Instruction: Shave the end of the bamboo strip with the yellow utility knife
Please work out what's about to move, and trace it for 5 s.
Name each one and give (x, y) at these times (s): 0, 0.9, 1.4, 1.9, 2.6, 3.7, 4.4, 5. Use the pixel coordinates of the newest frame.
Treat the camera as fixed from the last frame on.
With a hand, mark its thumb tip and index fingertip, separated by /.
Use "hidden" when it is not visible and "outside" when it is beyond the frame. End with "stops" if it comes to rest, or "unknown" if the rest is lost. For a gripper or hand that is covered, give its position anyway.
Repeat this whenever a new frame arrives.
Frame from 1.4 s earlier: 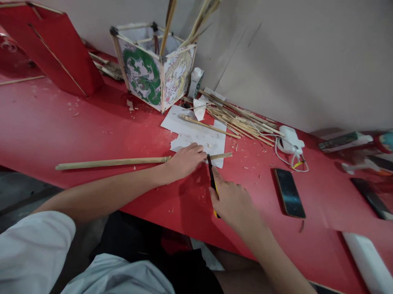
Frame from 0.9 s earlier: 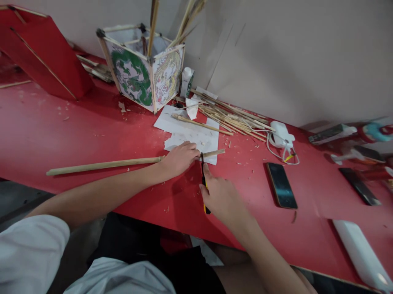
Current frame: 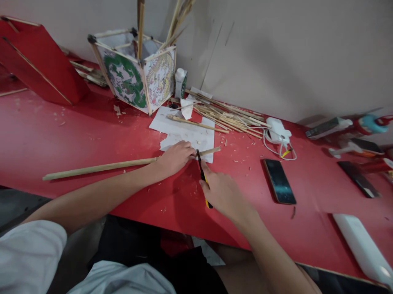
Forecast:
yellow and black utility knife: (203, 177) (203, 180) (204, 179) (199, 160) (201, 175) stops
right hand: (205, 180)/(204, 162) (198, 185)/(204, 160) (196, 200)/(201, 163) (202, 196)/(202, 165) (209, 194)/(204, 164) (205, 188)/(204, 163) stops

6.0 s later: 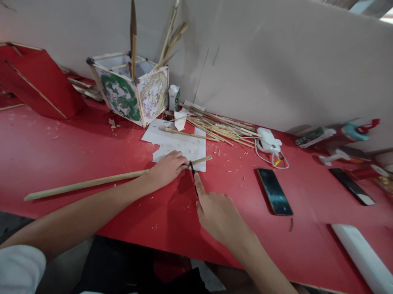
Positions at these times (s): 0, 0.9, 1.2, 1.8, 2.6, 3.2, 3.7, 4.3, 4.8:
yellow and black utility knife: (195, 185) (196, 187) (198, 188) (197, 184) (196, 183) (194, 173) (196, 177) (197, 186) (194, 182)

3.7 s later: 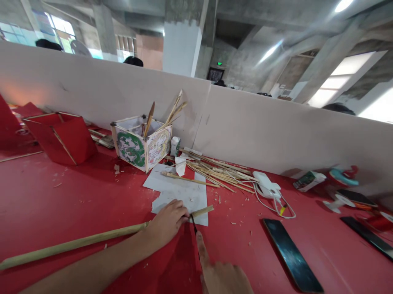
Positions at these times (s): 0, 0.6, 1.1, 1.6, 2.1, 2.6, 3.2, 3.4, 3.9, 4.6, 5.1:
yellow and black utility knife: (195, 231) (197, 245) (194, 240) (197, 243) (197, 244) (192, 234) (192, 240) (192, 239) (193, 242) (194, 247) (195, 248)
long bamboo strip: (114, 234) (115, 232) (115, 233) (121, 230) (122, 229) (119, 230) (120, 231) (118, 231) (117, 231) (111, 226) (114, 228)
left hand: (184, 217)/(187, 220) (185, 216)/(188, 219) (184, 217)/(187, 219) (185, 217)/(187, 219) (184, 217)/(187, 219) (184, 217)/(186, 218) (185, 217)/(186, 219) (185, 218)/(186, 218) (179, 219)/(184, 218) (173, 216)/(182, 216) (181, 220)/(181, 217)
right hand: (214, 274)/(193, 232) (208, 264)/(197, 228) (206, 265)/(197, 226) (207, 265)/(197, 230) (204, 262)/(197, 227) (200, 260)/(195, 222) (203, 267)/(193, 225) (201, 262)/(194, 224) (199, 258)/(195, 220) (201, 264)/(195, 223) (201, 260)/(195, 224)

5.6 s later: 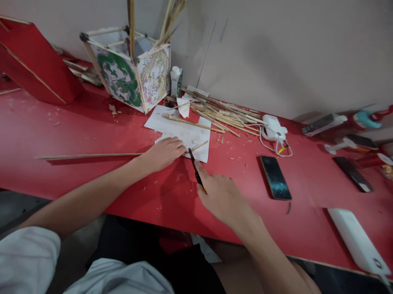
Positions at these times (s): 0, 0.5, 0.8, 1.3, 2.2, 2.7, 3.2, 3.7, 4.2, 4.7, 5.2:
yellow and black utility knife: (197, 174) (196, 174) (195, 172) (196, 175) (192, 174) (192, 173) (193, 178) (224, 160) (231, 159) stops
long bamboo strip: (123, 154) (126, 150) (125, 151) (126, 151) (130, 153) (130, 154) (128, 154) (125, 157) (126, 158) (133, 157) (133, 157)
left hand: (178, 152)/(182, 154) (176, 151)/(182, 154) (179, 151)/(183, 153) (182, 152)/(184, 153) (183, 155)/(185, 155) (183, 155)/(185, 155) (183, 154)/(185, 155) (185, 157)/(187, 157) (186, 158)/(191, 159) (187, 163)/(196, 162) (186, 163)/(196, 161)
right hand: (202, 184)/(199, 158) (199, 183)/(197, 157) (199, 181)/(198, 156) (200, 183)/(197, 158) (196, 185)/(195, 161) (196, 187)/(195, 160) (197, 187)/(196, 163) (225, 160)/(229, 146) (208, 163)/(206, 154) (201, 163)/(201, 164) (199, 165)/(200, 169)

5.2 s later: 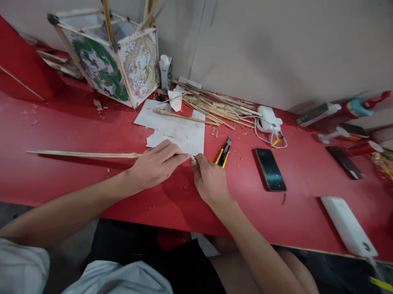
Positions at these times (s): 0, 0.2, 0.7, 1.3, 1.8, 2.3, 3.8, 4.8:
yellow and black utility knife: (223, 154) (223, 154) (223, 154) (223, 154) (221, 158) (214, 163) (202, 177) (210, 173)
long bamboo strip: (120, 155) (119, 155) (119, 155) (119, 156) (117, 155) (113, 155) (111, 156) (108, 157)
left hand: (178, 159)/(189, 157) (179, 160)/(188, 157) (185, 160)/(181, 156) (183, 158)/(176, 158) (180, 153)/(175, 153) (177, 151)/(173, 151) stops
right hand: (193, 160)/(194, 164) (192, 161)/(194, 165) (192, 162)/(194, 164) (221, 151)/(222, 148) (218, 158)/(226, 147) (211, 168)/(211, 161) (201, 178)/(199, 172) (208, 176)/(206, 170)

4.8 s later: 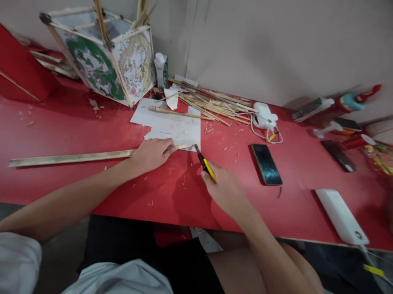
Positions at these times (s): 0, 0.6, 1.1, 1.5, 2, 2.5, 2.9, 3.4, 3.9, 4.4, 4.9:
yellow and black utility knife: (206, 166) (205, 162) (197, 165) (195, 165) (198, 162) (192, 164) (189, 163) (191, 162) (189, 165) stops
long bamboo strip: (106, 155) (102, 158) (98, 158) (103, 159) (105, 156) (104, 158) (100, 157) (96, 167) (91, 175) (94, 173) (96, 173)
right hand: (205, 171)/(203, 166) (203, 169)/(202, 164) (200, 172)/(199, 163) (196, 173)/(197, 161) (197, 172)/(199, 160) (194, 173)/(195, 160) (190, 173)/(192, 160) (191, 172)/(194, 160) (191, 175)/(194, 164) (192, 177)/(194, 165) (193, 177)/(195, 165)

